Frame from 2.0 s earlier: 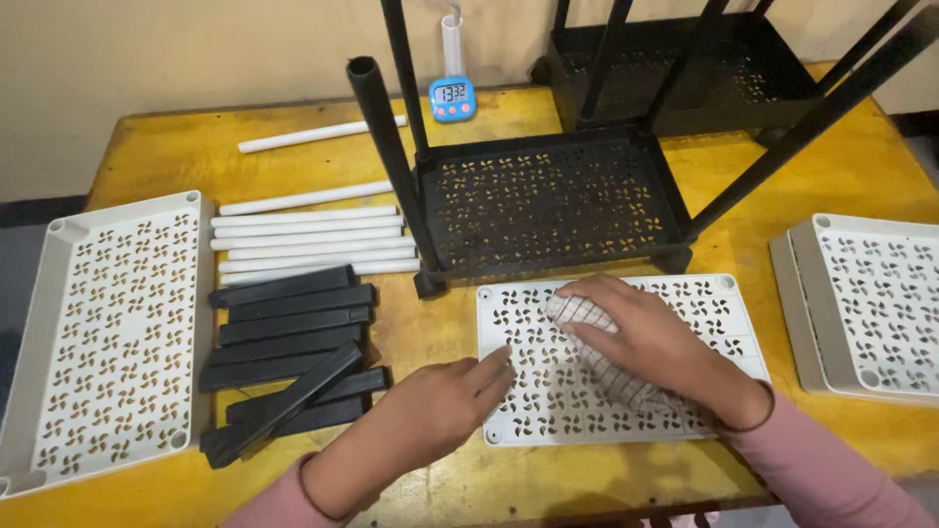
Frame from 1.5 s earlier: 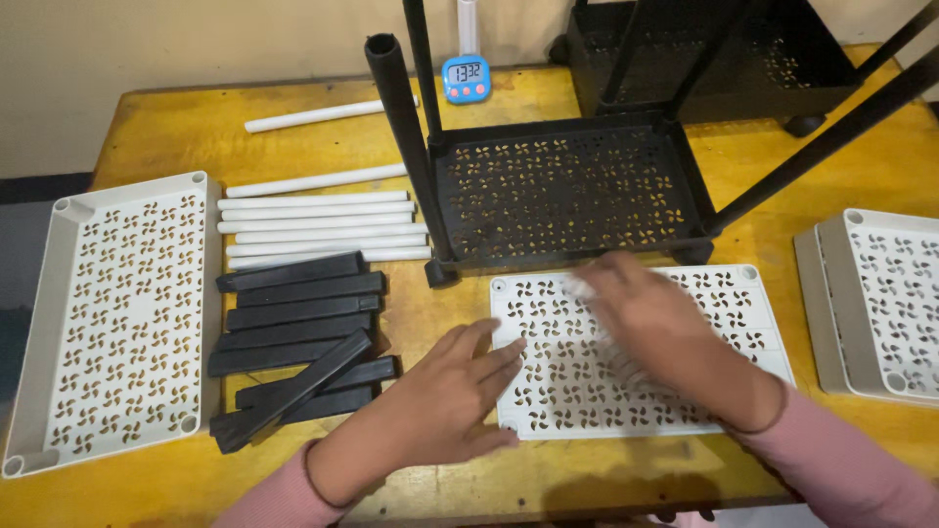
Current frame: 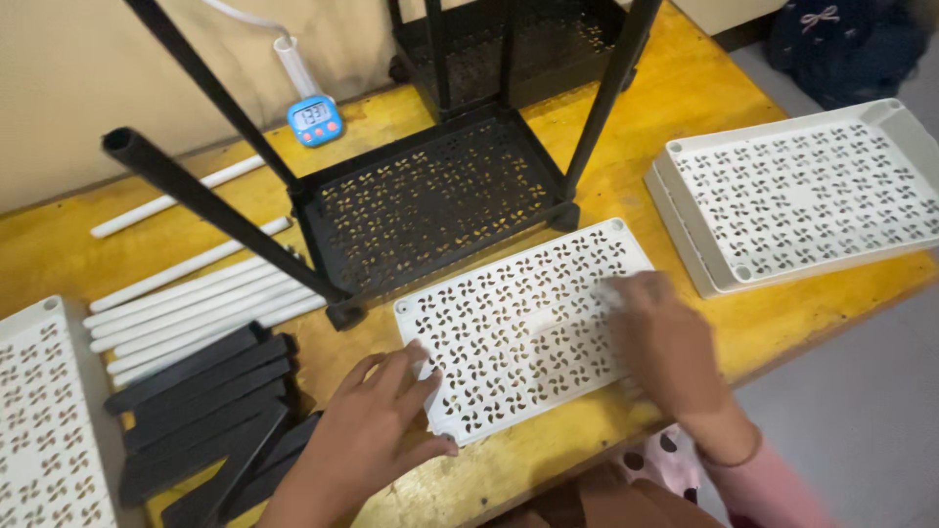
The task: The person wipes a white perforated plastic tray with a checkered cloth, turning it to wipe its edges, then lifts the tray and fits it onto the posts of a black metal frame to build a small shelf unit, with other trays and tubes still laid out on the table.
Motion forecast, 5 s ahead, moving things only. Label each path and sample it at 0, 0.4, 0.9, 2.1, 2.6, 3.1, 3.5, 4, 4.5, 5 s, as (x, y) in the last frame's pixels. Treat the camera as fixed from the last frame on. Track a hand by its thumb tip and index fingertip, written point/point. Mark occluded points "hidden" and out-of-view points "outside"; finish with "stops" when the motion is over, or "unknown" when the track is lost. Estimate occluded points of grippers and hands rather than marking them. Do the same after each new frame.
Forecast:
checkered cloth: (622, 334) (495, 402) (589, 338) (563, 347) (502, 354) (626, 283) (515, 365) (566, 271) (632, 276) (520, 290)
right hand: (614, 320)/(603, 295) (484, 388)/(467, 358) (577, 327)/(570, 299) (556, 341)/(531, 324) (503, 343)/(478, 323) (619, 262)/(615, 241) (503, 345)/(480, 338) (566, 275)/(555, 259) (618, 235)/(617, 230) (532, 300)/(508, 291)

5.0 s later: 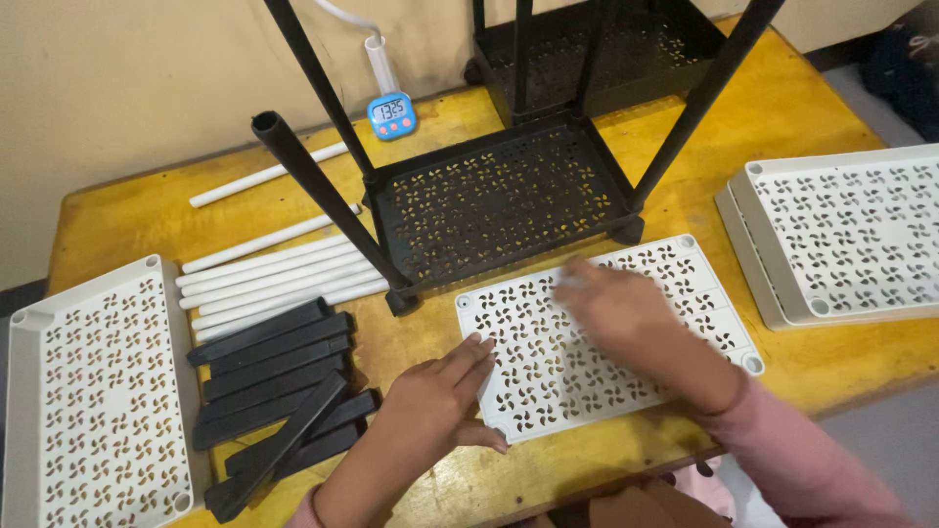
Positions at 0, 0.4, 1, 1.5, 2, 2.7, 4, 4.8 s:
checkered cloth: (580, 301) (618, 302) (705, 350) (558, 364) (571, 320) (597, 295) (648, 384) (588, 373)
right hand: (591, 311)/(568, 300) (616, 295)/(611, 291) (687, 307)/(682, 286) (554, 378)/(532, 361) (566, 314)/(552, 302) (587, 281)/(582, 268) (632, 362)/(614, 344) (581, 366)/(557, 352)

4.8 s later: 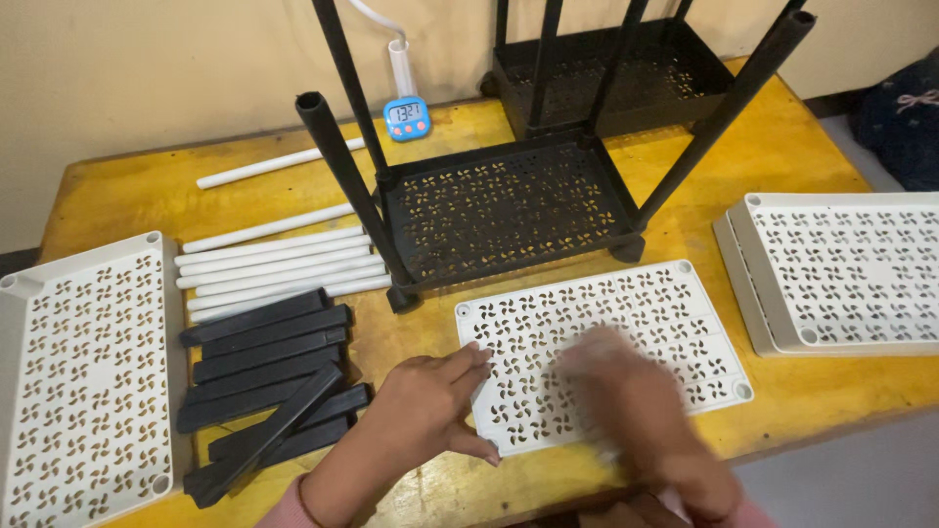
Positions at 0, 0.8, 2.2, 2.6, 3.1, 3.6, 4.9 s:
checkered cloth: (587, 384) (632, 365) (618, 341) (612, 318) (668, 329) (547, 343) (640, 342)
right hand: (581, 377)/(559, 361) (625, 355)/(600, 337) (606, 319)/(594, 305) (601, 304)/(590, 288) (652, 291)/(647, 273) (536, 344)/(518, 330) (629, 304)/(625, 255)

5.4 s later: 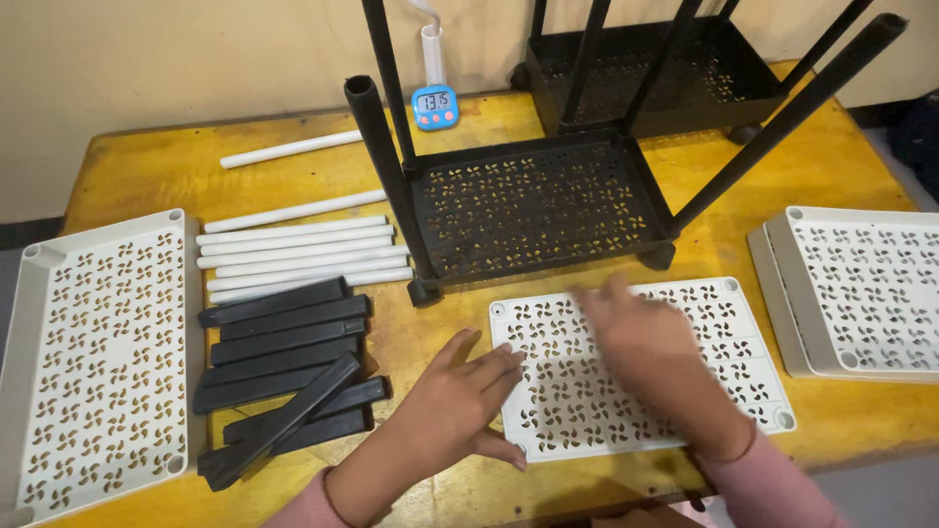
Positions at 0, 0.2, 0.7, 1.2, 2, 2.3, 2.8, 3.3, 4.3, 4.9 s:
checkered cloth: (609, 334) (587, 379) (735, 353) (564, 377) (620, 334) (615, 345) (656, 315) (681, 347) (573, 337) (738, 339)
right hand: (615, 327)/(578, 285) (546, 386)/(507, 349) (725, 306)/(722, 267) (562, 390)/(536, 346) (616, 338)/(595, 297) (613, 354)/(603, 313) (638, 313)/(636, 278) (664, 314)/(655, 265) (577, 355)/(569, 316) (711, 271)/(713, 239)

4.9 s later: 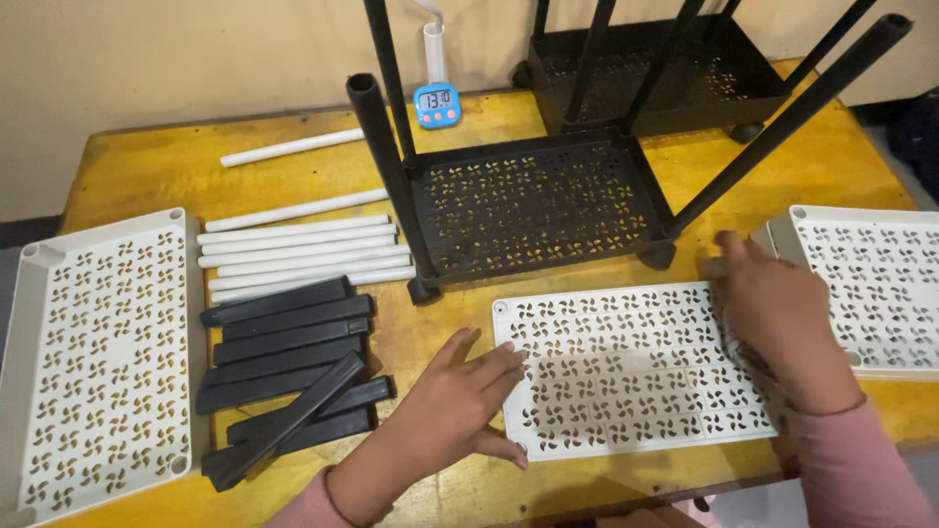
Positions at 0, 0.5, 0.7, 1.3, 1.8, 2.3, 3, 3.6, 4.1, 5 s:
checkered cloth: (741, 345) (668, 294) (655, 295) (564, 324) (699, 304) (573, 368) (675, 350) (640, 370) (713, 354) (758, 377)
right hand: (716, 277)/(719, 245) (668, 288)/(688, 235) (655, 297)/(674, 259) (580, 343)/(563, 294) (696, 307)/(718, 259) (565, 386)/(567, 334) (663, 359)/(678, 312) (629, 392)/(622, 330) (694, 365)/(718, 322) (746, 357)/(777, 311)

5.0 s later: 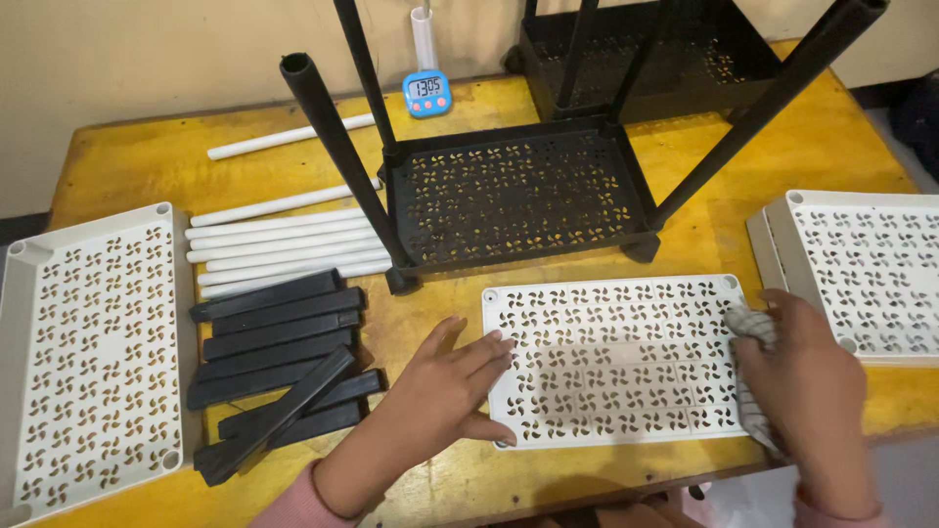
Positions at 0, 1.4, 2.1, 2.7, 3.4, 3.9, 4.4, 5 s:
checkered cloth: (750, 359) (534, 376) (724, 332) (612, 380) (615, 375) (722, 354) (600, 394) (739, 380)
right hand: (738, 340)/(768, 293) (543, 398)/(525, 352) (714, 331)/(724, 283) (607, 408)/(583, 362) (596, 398)/(594, 344) (717, 369)/(722, 321) (588, 404)/(584, 375) (737, 385)/(745, 344)

